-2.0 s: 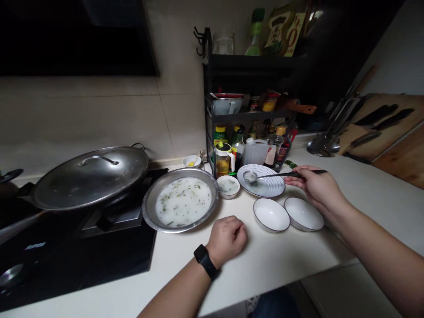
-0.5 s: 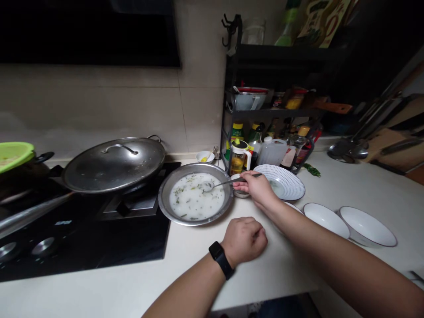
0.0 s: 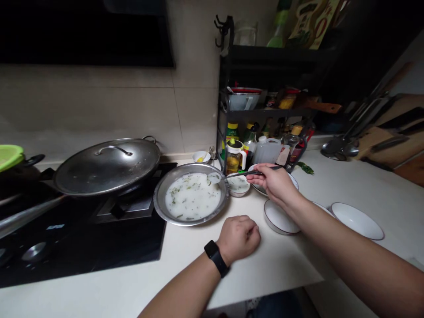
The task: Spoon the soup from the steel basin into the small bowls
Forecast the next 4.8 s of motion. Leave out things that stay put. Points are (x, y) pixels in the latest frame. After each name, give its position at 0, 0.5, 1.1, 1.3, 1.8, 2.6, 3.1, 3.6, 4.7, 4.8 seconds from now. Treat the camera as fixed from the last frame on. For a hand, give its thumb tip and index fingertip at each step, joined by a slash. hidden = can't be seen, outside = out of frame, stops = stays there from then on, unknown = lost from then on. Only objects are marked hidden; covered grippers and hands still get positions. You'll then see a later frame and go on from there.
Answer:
small steel ladle with black handle: (238, 174) (287, 173) (287, 182) (270, 176) (226, 187) (237, 178) (279, 172) (284, 183) (220, 183) (221, 183)
right hand: (253, 166)/(256, 166) (302, 165)/(305, 167) (298, 197)/(294, 196) (287, 190)/(283, 190) (234, 182)/(234, 186) (251, 168)/(253, 169) (297, 166)/(300, 165) (293, 189)/(290, 191) (231, 173)/(233, 174) (233, 173)/(235, 173)

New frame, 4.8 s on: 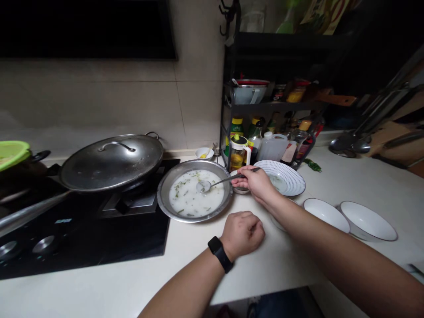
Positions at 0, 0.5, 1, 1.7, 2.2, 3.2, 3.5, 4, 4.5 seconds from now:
small steel ladle with black handle: (225, 180) (245, 170) (296, 171) (288, 175) (225, 179) (271, 166) (300, 172) (291, 181) (222, 180)
right hand: (238, 170)/(240, 170) (259, 160)/(264, 161) (315, 163)/(320, 163) (302, 192)/(295, 190) (233, 175)/(231, 178) (289, 160)/(291, 159) (318, 164)/(320, 165) (303, 195)/(297, 193) (230, 177)/(228, 180)

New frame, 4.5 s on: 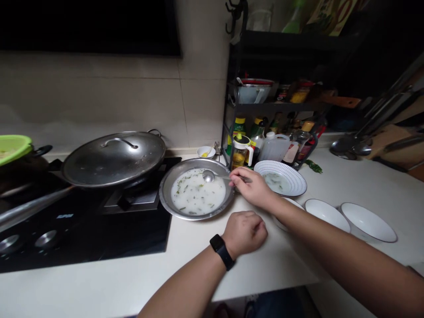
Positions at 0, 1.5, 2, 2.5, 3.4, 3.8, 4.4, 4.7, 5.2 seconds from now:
small steel ladle with black handle: (225, 178) (272, 166) (304, 177) (282, 173) (221, 178) (233, 173) (295, 170) (302, 176) (263, 175)
right hand: (233, 176)/(230, 179) (290, 160)/(292, 159) (318, 173)/(316, 176) (301, 187)/(293, 186) (233, 169)/(234, 168) (247, 163)/(251, 164) (315, 163)/(318, 163) (317, 170)/(316, 174) (283, 190)/(276, 189)

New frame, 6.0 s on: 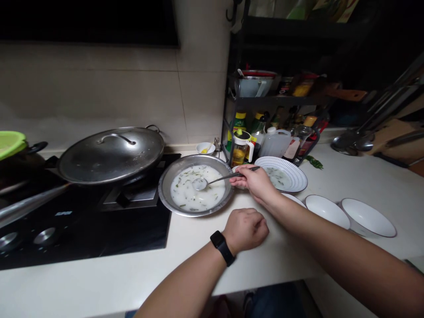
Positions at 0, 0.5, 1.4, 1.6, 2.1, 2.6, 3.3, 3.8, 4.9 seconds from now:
small steel ladle with black handle: (224, 178) (242, 166) (287, 177) (297, 179) (246, 178) (227, 182) (259, 163) (307, 170) (230, 183)
right hand: (236, 168)/(237, 168) (257, 155)/(261, 157) unknown

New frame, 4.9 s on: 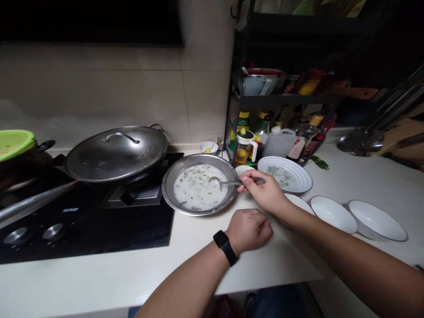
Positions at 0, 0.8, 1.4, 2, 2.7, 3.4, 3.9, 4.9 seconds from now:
small steel ladle with black handle: (233, 183) (240, 172) (297, 164) (316, 175) (229, 176) (230, 176) (271, 162) (304, 180)
right hand: (241, 177)/(240, 180) (254, 161)/(259, 163) (319, 159)/(320, 157) (329, 183)/(323, 183) (238, 176)/(234, 180) (243, 166)/(246, 167) (290, 155)/(292, 156) (318, 196)/(309, 193)

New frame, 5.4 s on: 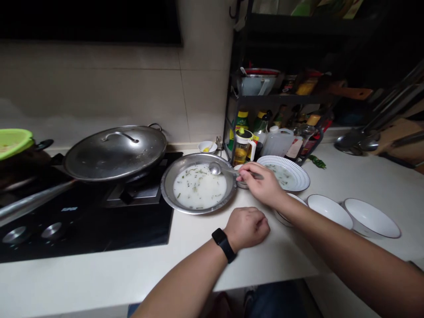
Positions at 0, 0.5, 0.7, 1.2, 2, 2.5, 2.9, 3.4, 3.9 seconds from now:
small steel ladle with black handle: (232, 172) (217, 177) (220, 177) (246, 164) (314, 171) (297, 169) (238, 175) (233, 178) (254, 167)
right hand: (242, 170)/(240, 174) (226, 167)/(227, 169) (233, 167)/(233, 166) (264, 156)/(266, 156) (330, 168)/(329, 168) (311, 189)/(305, 187) (246, 176)/(243, 179) (242, 168)/(246, 170) (270, 160)/(273, 160)

